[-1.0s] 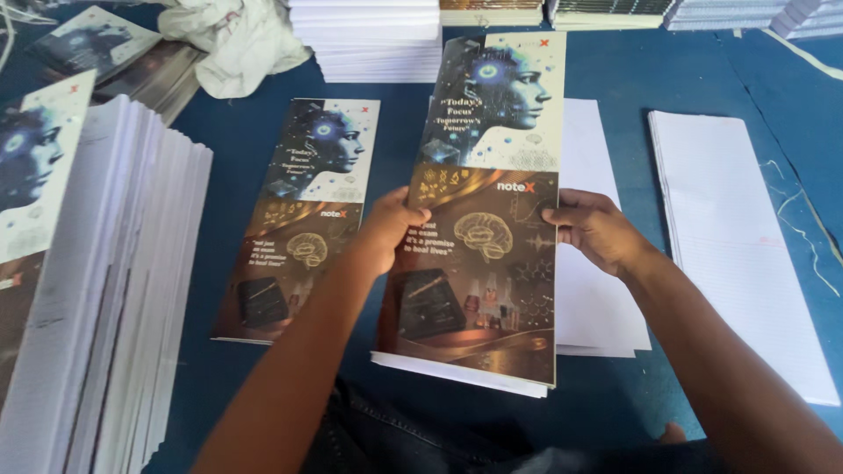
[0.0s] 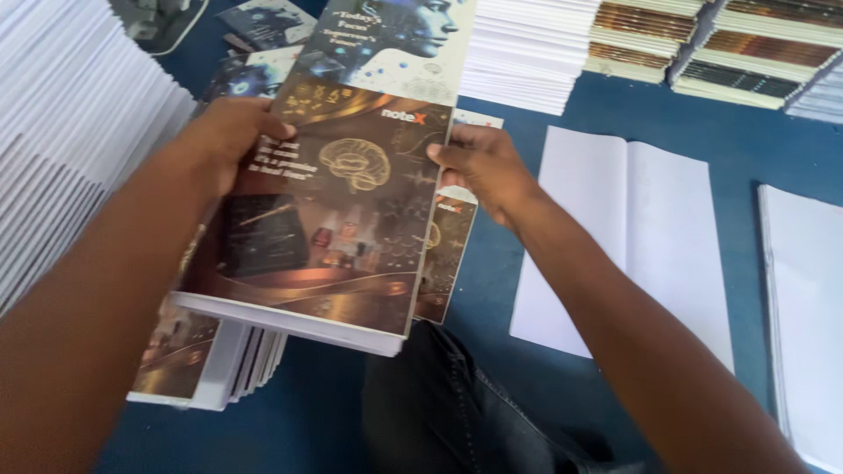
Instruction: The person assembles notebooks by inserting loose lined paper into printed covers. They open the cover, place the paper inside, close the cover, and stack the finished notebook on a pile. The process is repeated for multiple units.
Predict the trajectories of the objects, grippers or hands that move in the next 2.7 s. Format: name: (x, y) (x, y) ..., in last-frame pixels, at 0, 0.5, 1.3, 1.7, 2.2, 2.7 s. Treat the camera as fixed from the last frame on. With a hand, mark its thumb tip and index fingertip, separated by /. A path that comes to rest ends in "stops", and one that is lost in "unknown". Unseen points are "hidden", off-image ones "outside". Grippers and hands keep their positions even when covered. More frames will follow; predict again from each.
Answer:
noteX notebook with printed cover: (348, 138) (215, 167) (217, 205) (222, 206) (232, 205) (230, 207)
left hand: (291, 130)/(296, 122) (154, 168)/(166, 155) (160, 209)/(168, 200) (170, 208)/(177, 206) (178, 211)/(186, 172) (227, 141)/(230, 120)
right hand: (432, 150)/(423, 144) (293, 174)/(291, 172) (284, 211)/(288, 211) (284, 212)/(298, 216) (293, 216)/(304, 202) (439, 209)/(439, 188)

